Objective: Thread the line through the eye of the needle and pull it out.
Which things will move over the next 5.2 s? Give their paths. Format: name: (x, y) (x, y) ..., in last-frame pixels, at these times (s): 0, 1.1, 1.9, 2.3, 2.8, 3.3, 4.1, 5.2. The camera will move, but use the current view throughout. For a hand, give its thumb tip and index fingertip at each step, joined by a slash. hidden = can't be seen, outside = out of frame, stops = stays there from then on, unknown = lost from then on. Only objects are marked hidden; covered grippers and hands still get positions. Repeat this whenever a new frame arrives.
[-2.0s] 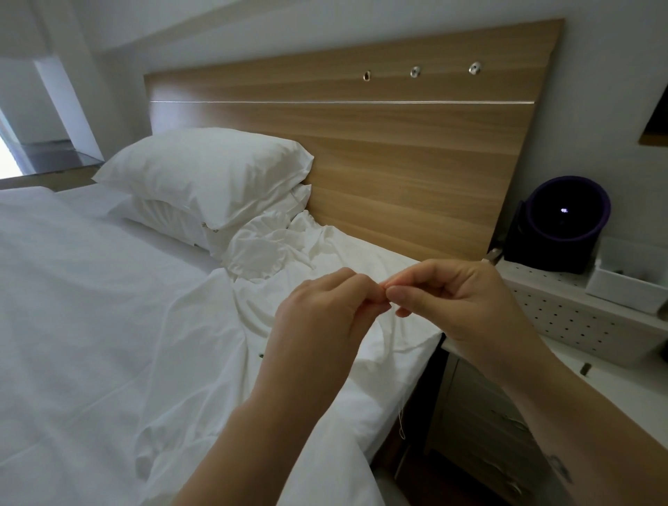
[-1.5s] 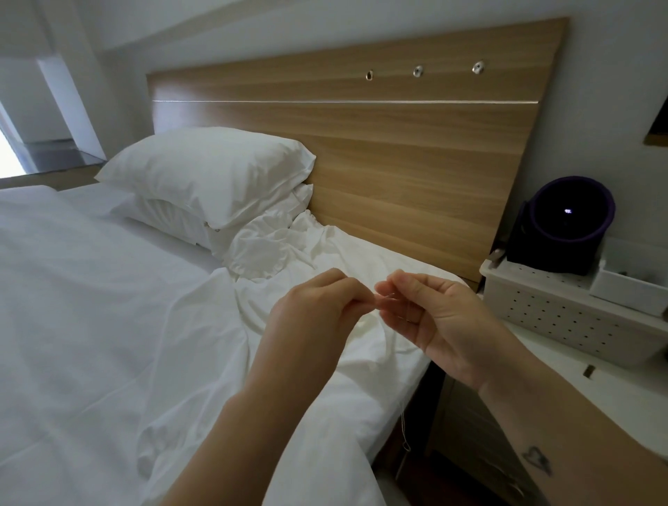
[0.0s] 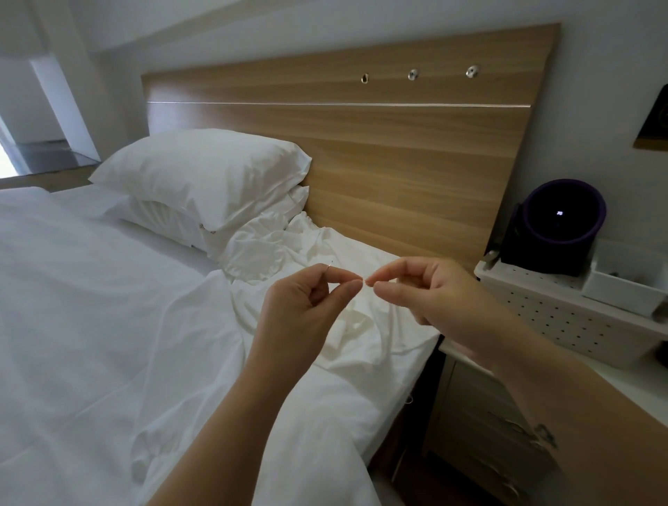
sewing needle: (323, 273) (337, 274) (346, 282) (337, 282) (379, 295) (379, 318) stops
white sewing thread: (408, 399) (404, 414) (413, 402) (409, 425) (405, 429) (411, 420) (398, 433) (394, 434)
left hand: (360, 279)/(362, 285) (369, 293)/(371, 300) (382, 293)/(382, 307) (368, 291)/(375, 306) (370, 294)/(404, 321) (390, 310)/(400, 299) (392, 311)/(396, 302) (394, 313)/(395, 303)
right hand: (367, 285)/(362, 284) (373, 296)/(363, 297) (394, 299)/(385, 297) (391, 293)/(389, 300) (403, 296)/(387, 292) (400, 294)/(383, 293) stops

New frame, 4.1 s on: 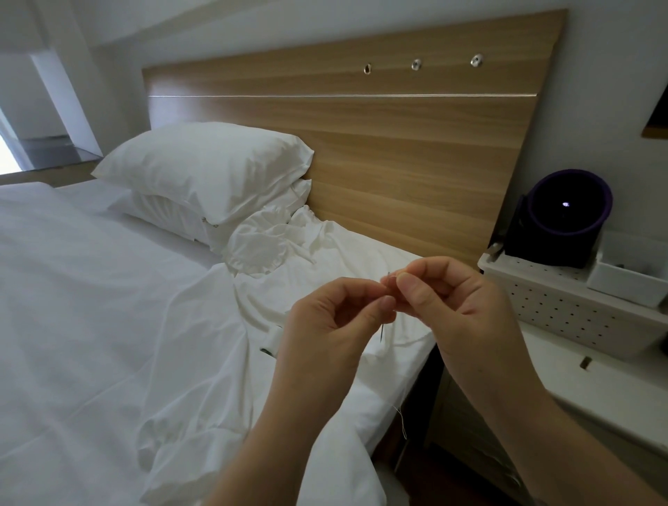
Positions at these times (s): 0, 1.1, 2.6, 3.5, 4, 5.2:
sewing needle: (385, 308) (385, 308) (385, 311) (362, 268) (351, 248) hidden
white sewing thread: (402, 419) (398, 420) (396, 425) (394, 416) (375, 274) hidden
left hand: (396, 300)/(400, 291) (398, 302)/(399, 292) (403, 301)/(404, 292) (388, 295)/(394, 287) (344, 257)/(349, 256) (298, 250)/(299, 256)
right hand: (408, 279)/(391, 278) (404, 280)/(389, 277) (404, 279)/(387, 277) (402, 282)/(384, 284) (401, 278)/(392, 284) (348, 250)/(341, 233)

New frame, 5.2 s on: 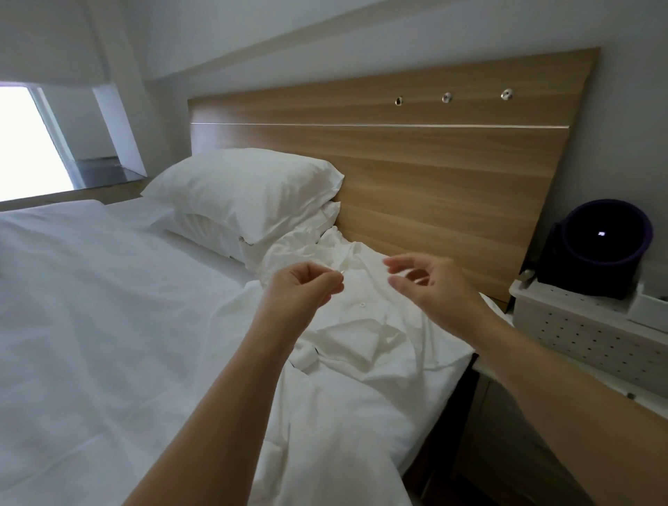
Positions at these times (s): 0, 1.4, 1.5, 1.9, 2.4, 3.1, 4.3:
sewing needle: hidden hidden (416, 198) hidden hidden (496, 195) (538, 143)
white sewing thread: hidden (397, 264) (403, 255) (395, 239) (402, 241) (410, 245) (425, 223)
left hand: (340, 274)/(341, 279) (373, 305)/(375, 306) (369, 305)/(371, 306) (344, 301)/(348, 305) (329, 307)/(331, 312) (312, 313)/(316, 318) (296, 311)/(303, 315)
right hand: (386, 276)/(380, 259) (403, 226)/(401, 232) (408, 219)/(406, 225) (422, 191)/(422, 196) (437, 197)/(435, 200) (472, 206)/(465, 207) (516, 158)/(507, 158)

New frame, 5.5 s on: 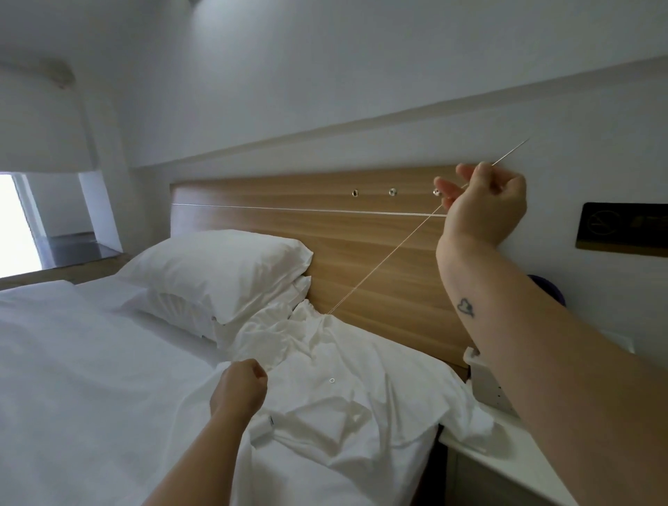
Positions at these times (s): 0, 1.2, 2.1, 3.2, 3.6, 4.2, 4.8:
sewing needle: (509, 153) (305, 343) hidden hidden (332, 349) (387, 316) (381, 350)
white sewing thread: (376, 268) (290, 370) (374, 328) (331, 354) (313, 364) (350, 333) (361, 361)
left hand: (252, 373)/(262, 380) (293, 359)/(293, 364) (257, 391)/(264, 396) (286, 369)/(290, 374) (311, 354)/(316, 359) (287, 390)/(290, 393) (265, 421)/(272, 403)
right hand: (489, 172)/(482, 171) (287, 368)/(290, 365) (400, 286)/(378, 298) (389, 306)/(375, 317) (306, 366)/(311, 372) (358, 324)/(360, 333) (359, 355)/(363, 366)

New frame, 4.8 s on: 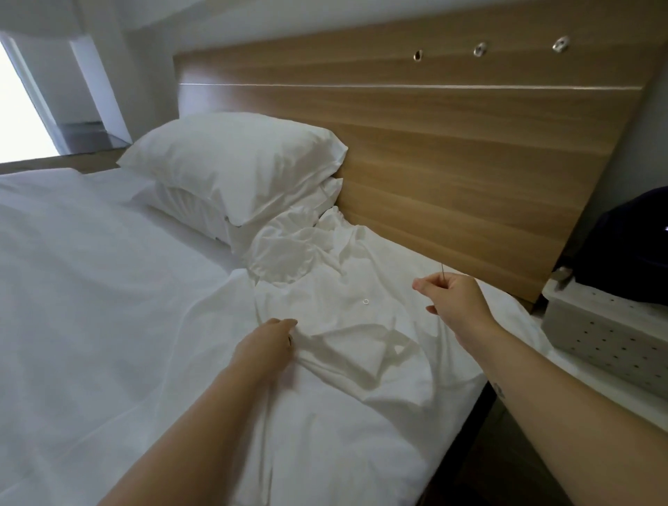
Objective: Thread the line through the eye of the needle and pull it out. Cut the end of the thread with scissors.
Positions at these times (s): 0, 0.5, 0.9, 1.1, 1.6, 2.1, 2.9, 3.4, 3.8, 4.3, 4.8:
sewing needle: (444, 274) (432, 264) (386, 204) (358, 179) (345, 317) (338, 386) (338, 386) hidden hidden hidden hidden
white sewing thread: (413, 285) (395, 277) (319, 241) (279, 228) hidden hidden hidden hidden hidden hidden hidden
spool of white thread: hidden (263, 290) (201, 276) (127, 279) (181, 371) (207, 385) (249, 410) (473, 329) (619, 276) (591, 277) (567, 278)
left hand: (287, 340)/(295, 320) (284, 292)/(284, 283) (235, 264)/(234, 262) (180, 264)/(175, 265) (218, 362)/(205, 375) (283, 422)/(271, 418) (288, 413)/(283, 408) (468, 276)/(471, 239) (601, 281)/(613, 254) (576, 285)/(582, 263) (567, 287)/(559, 258)
right hand: (412, 278)/(416, 291) (400, 270)/(401, 281) (330, 229)/(332, 242) (294, 215)/(293, 232) (345, 354)/(349, 347) (351, 358)/(345, 333) (326, 342)/(324, 351) (486, 311)/(471, 291) outside outside outside

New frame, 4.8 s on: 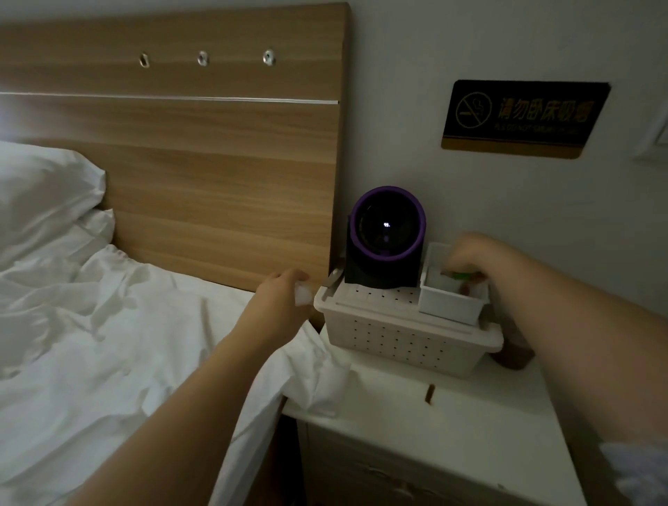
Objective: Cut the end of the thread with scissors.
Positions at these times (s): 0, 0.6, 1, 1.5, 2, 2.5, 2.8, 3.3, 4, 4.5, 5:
spool of white thread: (304, 294) (63, 406) outside outside outside outside outside outside outside outside outside
green thread scissors: (464, 275) (239, 425) outside outside outside outside outside outside outside outside outside
left hand: (312, 301)/(306, 271) (72, 389)/(89, 368) outside outside outside outside outside outside outside outside outside
right hand: (450, 273)/(456, 274) (215, 400)/(196, 424) outside outside outside outside outside outside outside outside outside

